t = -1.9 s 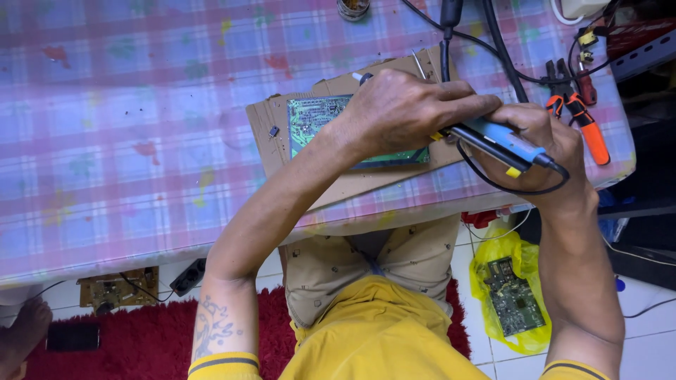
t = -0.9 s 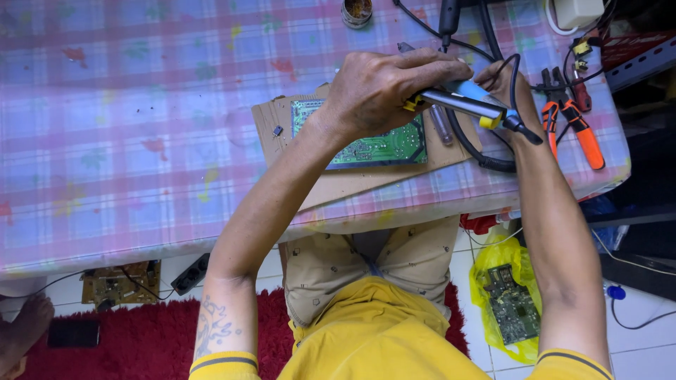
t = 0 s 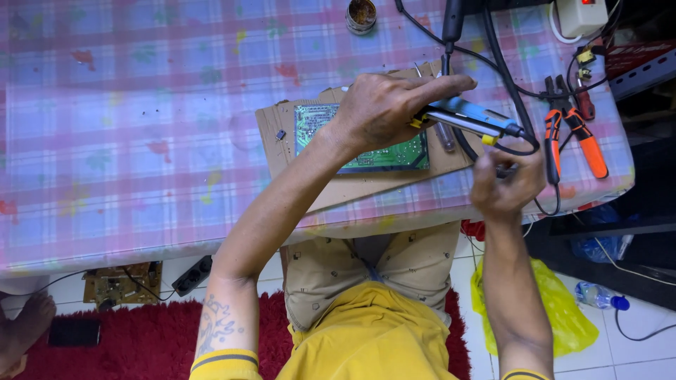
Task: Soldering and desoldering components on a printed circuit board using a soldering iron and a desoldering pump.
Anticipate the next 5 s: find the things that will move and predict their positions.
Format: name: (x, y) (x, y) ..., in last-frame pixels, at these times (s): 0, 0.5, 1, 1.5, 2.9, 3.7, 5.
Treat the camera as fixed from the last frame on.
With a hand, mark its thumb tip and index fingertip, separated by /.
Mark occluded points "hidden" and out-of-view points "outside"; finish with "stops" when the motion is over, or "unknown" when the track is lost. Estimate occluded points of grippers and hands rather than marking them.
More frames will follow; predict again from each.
blue soldering iron: (456, 107) (442, 136) (455, 152) (448, 163) (454, 150) (449, 164) (443, 166)
black and yellow desoldering pump: (433, 116) (418, 138) (323, 105) (320, 111) (283, 80) (323, 106) (328, 110)
left hand: (422, 102)/(466, 80) (419, 122)/(458, 93) (349, 142)/(337, 99) (341, 150)/(326, 104) (301, 86)/(289, 75) (352, 154)/(331, 96) (352, 155)/(337, 97)
right hand: (491, 149)/(496, 148) (440, 141)/(448, 115) (451, 155)/(458, 143) (448, 165)/(455, 155) (463, 153)/(460, 147) (455, 163)/(463, 160) (445, 168)/(454, 165)

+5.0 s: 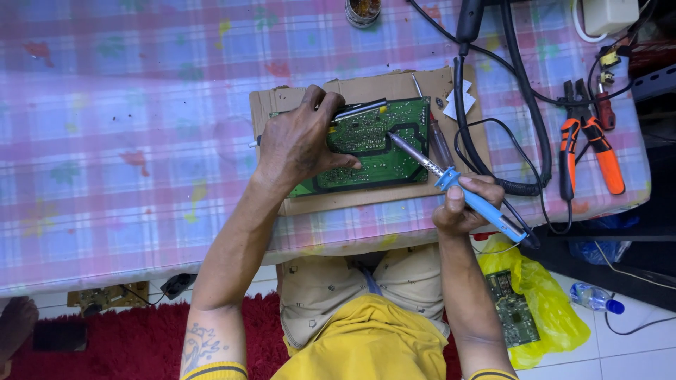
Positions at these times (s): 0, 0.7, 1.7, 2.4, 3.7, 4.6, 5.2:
blue soldering iron: (454, 184) (447, 181) (452, 177) (451, 181) (449, 188) (445, 178) (442, 173)
left hand: (354, 171)/(338, 106) (356, 169)/(338, 105) (355, 155)/(340, 102) (357, 159)/(344, 103) stops
right hand: (456, 187)/(465, 183) (445, 185)/(454, 180) (451, 180)/(458, 174) (454, 186)/(461, 180) (450, 191)/(457, 187) (441, 178)/(446, 177) (443, 168)/(448, 173)

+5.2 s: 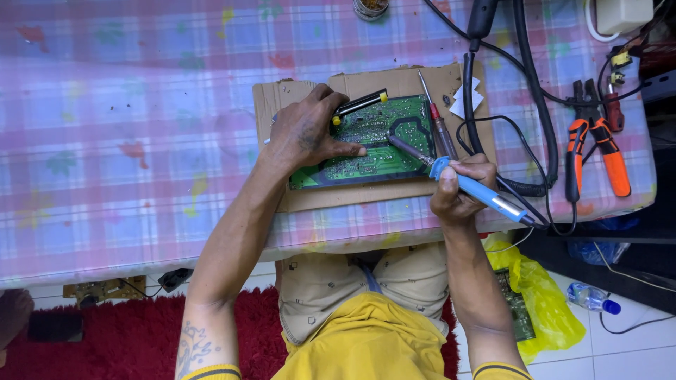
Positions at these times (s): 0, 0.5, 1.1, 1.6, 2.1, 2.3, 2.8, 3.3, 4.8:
blue soldering iron: (449, 174) (450, 174) (451, 175) (439, 189) (438, 188) (441, 184) stops
black and yellow desoldering pump: (333, 114) (333, 114) (332, 115) (331, 114) (332, 114) (334, 113) (340, 92) (356, 101) (367, 76)
left hand: (368, 158)/(346, 103) (367, 158)/(345, 104) (368, 157)/(345, 104) (367, 157)/(346, 105) (367, 156)/(346, 103) (367, 155)/(346, 102) (367, 104)/(356, 85) (348, 116)/(373, 124) (365, 67)/(383, 70)
right hand: (450, 168)/(455, 174) (445, 172)/(451, 175) (449, 172)/(455, 176) (431, 188)/(438, 189) (433, 188)/(438, 189) (438, 181)/(442, 184) (441, 182)/(445, 184) (443, 186)/(446, 184) (443, 188)/(446, 185)

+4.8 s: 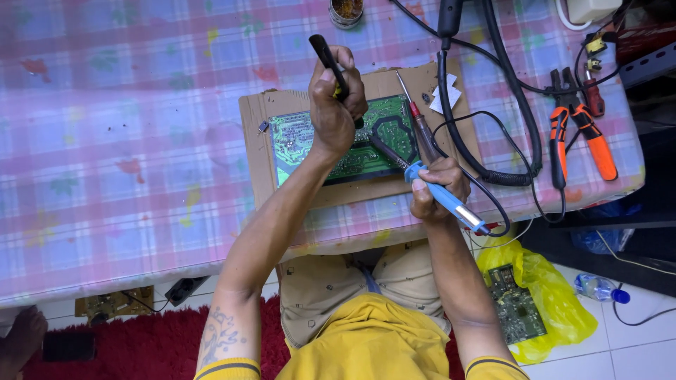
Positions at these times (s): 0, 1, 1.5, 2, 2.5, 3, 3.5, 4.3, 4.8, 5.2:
blue soldering iron: (424, 179) (435, 191) (430, 182) (432, 176) (440, 169) (428, 179) (454, 152) outside (471, 151) (447, 165)
black and yellow desoldering pump: (336, 80) (376, 107) (299, 85) (307, 94) (308, 91) stops
left hand: (331, 72)/(352, 73) (358, 101)/(386, 97) (303, 80)/(318, 77) (306, 87)/(327, 88) stops
right hand: (422, 182)/(427, 179) (434, 195)/(438, 191) (428, 186)/(434, 180) (435, 175)/(439, 172) (444, 170)/(446, 166) (433, 179)/(436, 177) (452, 144)/(459, 146) outside/(383, 13) (480, 140)/(484, 147) (456, 155)/(457, 163)

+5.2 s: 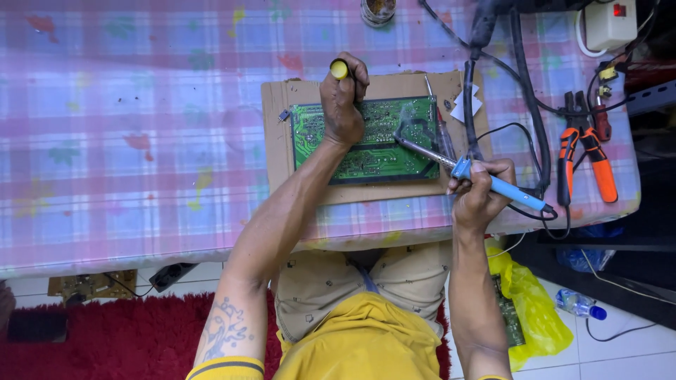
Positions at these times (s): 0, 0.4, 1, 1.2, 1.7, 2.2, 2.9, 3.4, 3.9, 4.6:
blue soldering iron: (469, 173) (466, 171) (459, 169) (463, 173) (458, 173) (425, 200) (415, 203) (420, 199) (436, 193) (455, 184)
black and yellow desoldering pump: (344, 81) (348, 84) (349, 81) (349, 83) (355, 85) (357, 86) (358, 84) (358, 83) (358, 79) (359, 76)
right hand: (480, 164)/(479, 172) (474, 164)/(476, 169) (465, 163)/(468, 168) (467, 168)/(471, 172) (461, 167)/(465, 171) (423, 200)/(429, 206) (410, 204)/(416, 208) (416, 202)/(423, 205) (433, 192)/(441, 194) (460, 181)/(465, 181)

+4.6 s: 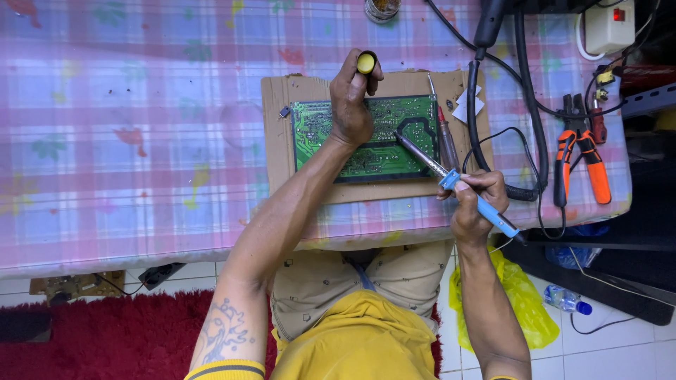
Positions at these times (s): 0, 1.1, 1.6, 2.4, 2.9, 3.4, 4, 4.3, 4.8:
blue soldering iron: (456, 186) (444, 191) (460, 185) (455, 190) (449, 194) (446, 195) (443, 193) (465, 187) (447, 196)
right hand: (462, 183)/(467, 183) (448, 190)/(452, 190) (466, 183)/(469, 182) (457, 189)/(461, 188) (452, 195)/(457, 192) (448, 196)/(455, 194) (444, 195)/(452, 194) (469, 186)/(472, 181) (452, 196)/(453, 189)

